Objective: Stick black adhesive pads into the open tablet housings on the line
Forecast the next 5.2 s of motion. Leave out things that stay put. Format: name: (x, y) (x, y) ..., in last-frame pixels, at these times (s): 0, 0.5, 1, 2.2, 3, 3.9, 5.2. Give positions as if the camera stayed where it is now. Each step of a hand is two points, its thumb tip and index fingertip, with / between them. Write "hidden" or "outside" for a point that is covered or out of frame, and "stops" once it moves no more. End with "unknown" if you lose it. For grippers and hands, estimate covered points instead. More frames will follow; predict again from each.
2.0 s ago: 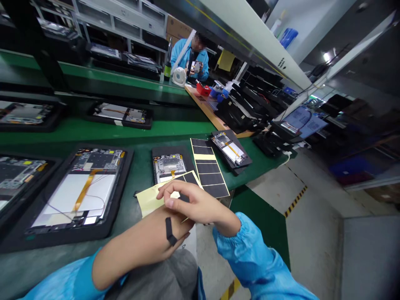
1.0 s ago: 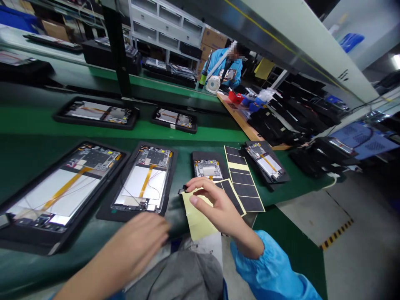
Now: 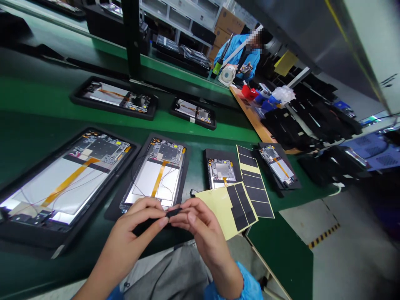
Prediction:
black adhesive strip: (173, 212) (173, 212) (189, 186) (168, 203) stops
left hand: (165, 216)/(165, 221) (154, 224)/(156, 226) (154, 223)/(158, 217) (158, 220)/(165, 214) stops
right hand: (187, 212)/(181, 208) (170, 214)/(175, 216) (195, 199)/(192, 189) (182, 208)/(172, 205) (172, 216)/(168, 207) (172, 217)/(168, 205) (172, 215)/(164, 207)

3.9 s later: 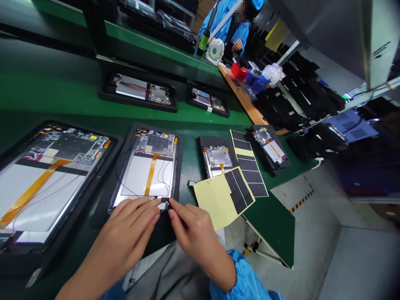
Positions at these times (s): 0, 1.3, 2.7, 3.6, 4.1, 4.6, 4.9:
left hand: (154, 217)/(162, 212) (155, 218)/(162, 213) (149, 212)/(157, 204) (174, 171)/(167, 176) (180, 171)/(174, 170) (180, 159)/(174, 163) (176, 154)/(178, 157)
right hand: (171, 213)/(165, 200) (171, 211)/(161, 203) (187, 210)/(176, 201) (193, 185)/(192, 180) (218, 193)/(208, 194) (183, 189)/(182, 193) (183, 197)/(180, 200)

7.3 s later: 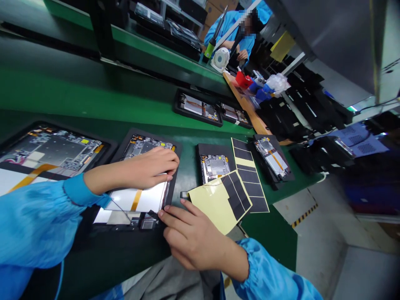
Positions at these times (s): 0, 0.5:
right hand: (168, 247)/(164, 238) (168, 192)/(170, 195)

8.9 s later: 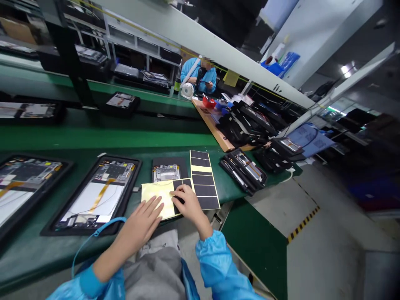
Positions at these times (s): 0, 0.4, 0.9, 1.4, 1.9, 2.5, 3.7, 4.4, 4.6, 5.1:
black adhesive strip: (178, 187) (178, 187) (174, 205) (173, 203) (167, 207) (101, 229) (102, 193) (88, 190) (94, 187) (104, 188)
left hand: (160, 219)/(167, 205) (161, 212)/(165, 204) (165, 206)/(165, 207) (164, 206)/(164, 203) (172, 202)/(178, 205) (133, 226)/(135, 230) (81, 249)/(93, 227) (62, 232)/(81, 223) (57, 225)/(79, 219) (103, 234)/(120, 219)
right hand: (174, 197)/(169, 194) (175, 196)/(172, 198) (179, 195)/(175, 192) (180, 196)/(178, 200) (172, 214)/(171, 219) (129, 210)/(134, 213) (108, 224)/(113, 197) (95, 220)/(106, 195) (105, 215)/(112, 193) (129, 208)/(119, 188)

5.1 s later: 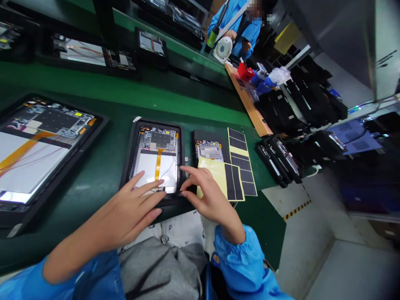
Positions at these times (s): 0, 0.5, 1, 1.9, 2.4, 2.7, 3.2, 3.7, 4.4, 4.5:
black adhesive strip: (178, 167) (159, 169) (171, 168) (157, 174) (169, 174) (170, 176) (167, 173) (168, 171) (184, 183) (177, 189)
left hand: (156, 212)/(171, 198) (146, 209)/(164, 191) (158, 220)/(165, 206) (155, 209)/(164, 196) (155, 211)/(168, 198) (156, 211)/(168, 200) (155, 210)/(164, 197) (155, 208)/(166, 198) (166, 206)/(169, 193) (165, 207)/(169, 194)
right hand: (185, 189)/(177, 165) (169, 192)/(155, 169) (170, 193)/(169, 171) (173, 195)/(159, 181) (172, 194)/(167, 179) (172, 195)/(170, 181) (173, 187)/(164, 174) (174, 187)/(164, 175) (185, 188)/(183, 183) (182, 189)/(180, 192)

